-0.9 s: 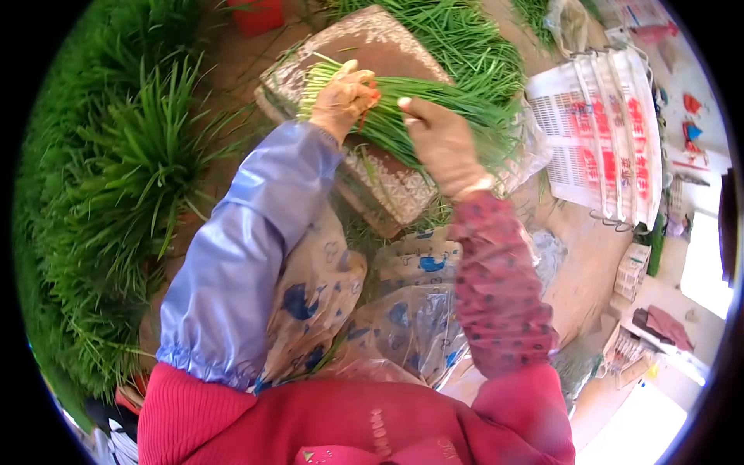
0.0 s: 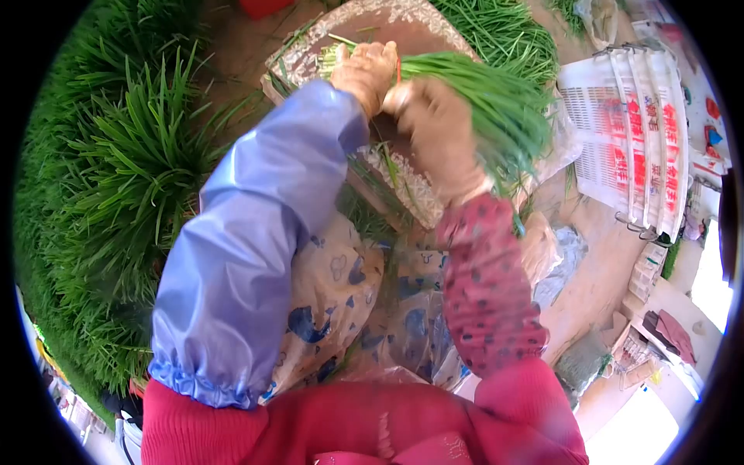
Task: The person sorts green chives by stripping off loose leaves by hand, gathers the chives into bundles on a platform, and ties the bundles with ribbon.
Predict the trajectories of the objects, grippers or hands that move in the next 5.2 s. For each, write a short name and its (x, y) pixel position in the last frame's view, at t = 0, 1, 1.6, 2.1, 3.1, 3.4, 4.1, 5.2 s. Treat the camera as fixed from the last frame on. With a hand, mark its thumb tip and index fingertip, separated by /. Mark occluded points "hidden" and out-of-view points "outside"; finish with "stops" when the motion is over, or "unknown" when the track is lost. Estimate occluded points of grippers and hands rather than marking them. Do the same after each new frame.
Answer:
bundle of green chives: (448, 93) (434, 111) (434, 111) (435, 80) hidden (135, 393) (154, 310) (151, 305)
left hand: (375, 102)/(391, 47) (244, 176)/(221, 130) (114, 345)/(90, 349) (168, 421)/(163, 420) (86, 317)/(75, 248) (115, 400)/(94, 371) (179, 340)/(170, 338) (164, 341)/(155, 333)
right hand: (404, 99)/(398, 100) (418, 191)/(414, 169) (424, 203)/(420, 188) (481, 129)/(482, 71) unknown

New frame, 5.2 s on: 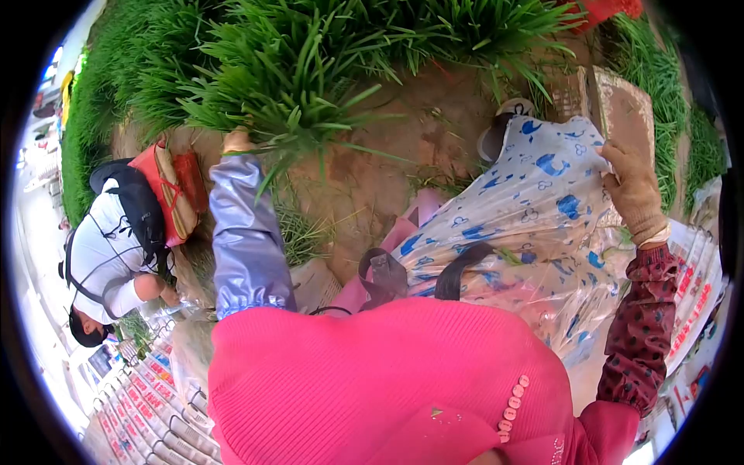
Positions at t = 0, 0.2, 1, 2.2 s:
left hand: (265, 130)/(258, 117) (258, 127)/(249, 115) (184, 59)/(114, 56) (601, 69)/(626, 74)
right hand: (612, 176)/(605, 150) (612, 177)/(609, 154) (659, 266)/(663, 256) (443, 326)/(434, 324)

